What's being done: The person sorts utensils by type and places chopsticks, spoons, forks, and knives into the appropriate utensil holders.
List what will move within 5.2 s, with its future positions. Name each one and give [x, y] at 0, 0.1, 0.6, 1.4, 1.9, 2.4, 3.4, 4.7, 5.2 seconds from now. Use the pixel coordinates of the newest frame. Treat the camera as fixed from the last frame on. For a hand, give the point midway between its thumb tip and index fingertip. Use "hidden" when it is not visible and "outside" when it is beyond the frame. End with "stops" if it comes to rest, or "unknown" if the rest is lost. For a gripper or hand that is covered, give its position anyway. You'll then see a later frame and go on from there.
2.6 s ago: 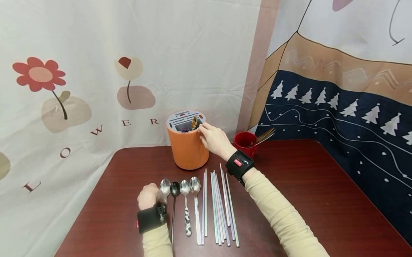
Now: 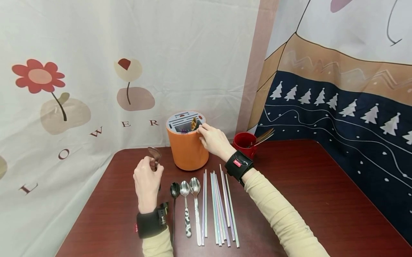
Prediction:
steel spoon with dark green handle: [156, 166] [156, 164] [154, 158] [161, 153] [168, 132] [176, 124] [186, 126] stops
black spoon: [174, 210] [174, 210] [174, 210] [174, 210] [174, 210] [174, 210] [174, 210] [174, 210] [174, 201]
left hand: [156, 165] [157, 163] [154, 157] [162, 151] [168, 132] [178, 125] [180, 138] [173, 195] [173, 205]

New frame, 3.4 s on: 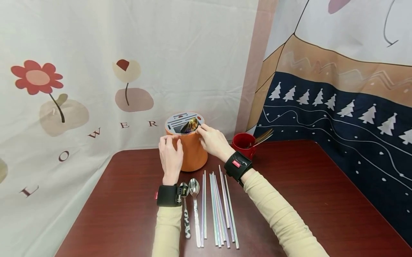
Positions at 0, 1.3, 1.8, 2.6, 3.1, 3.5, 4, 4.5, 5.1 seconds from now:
black spoon: [175, 209] [175, 209] [174, 203] [169, 199] [166, 190] [167, 180] [163, 160] [163, 135] [173, 126]
left hand: [179, 139] [172, 197] [172, 207] [168, 196] [164, 182] [163, 170] [163, 157] [162, 134] [176, 125]

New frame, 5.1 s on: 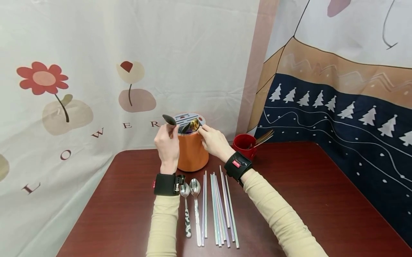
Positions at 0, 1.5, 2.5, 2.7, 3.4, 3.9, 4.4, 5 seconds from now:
black spoon: [174, 126] [189, 124] stops
spoon with cow-print handle: [187, 209] [187, 209] [187, 209] [187, 209] [185, 209] [183, 208] [180, 203] [175, 178]
left hand: [177, 125] [184, 141] [189, 202] [189, 203] [186, 205] [183, 204] [179, 199] [173, 176]

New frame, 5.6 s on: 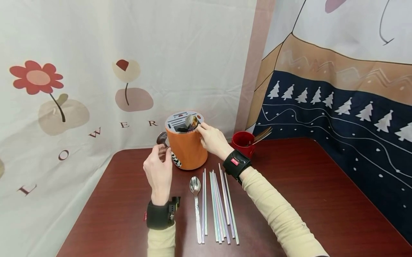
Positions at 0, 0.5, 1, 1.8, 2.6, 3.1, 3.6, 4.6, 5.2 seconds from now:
spoon with cow-print handle: [169, 150] [165, 123] [173, 124] [175, 125] [181, 128] stops
long all-steel spoon: [197, 207] [197, 207] [197, 207] [197, 207] [197, 207] [197, 207] [197, 207] [191, 195] [180, 173]
left hand: [168, 147] [164, 122] [170, 123] [174, 125] [175, 133] [189, 182] [199, 204] [192, 193] [180, 169]

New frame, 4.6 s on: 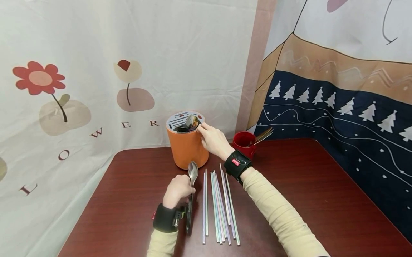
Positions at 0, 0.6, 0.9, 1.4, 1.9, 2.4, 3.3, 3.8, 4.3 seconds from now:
long all-steel spoon: [191, 196] [181, 173] [169, 155] [151, 126] [161, 117] [171, 121] [180, 122] stops
left hand: [192, 193] [180, 169] [170, 153] [153, 125] [160, 115] [172, 120] [174, 129] [171, 127] [171, 126]
right hand: [200, 135] [201, 135] [201, 135] [201, 135] [201, 135] [201, 135] [198, 136] [194, 138] [218, 162]

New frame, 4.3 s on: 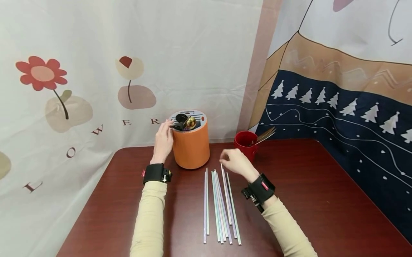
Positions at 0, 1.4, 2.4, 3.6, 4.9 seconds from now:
pale green chopstick: [233, 208] [232, 175] [227, 109] [203, 114] [203, 114]
right hand: [221, 162] [236, 162] [233, 106] [212, 122] [229, 186]

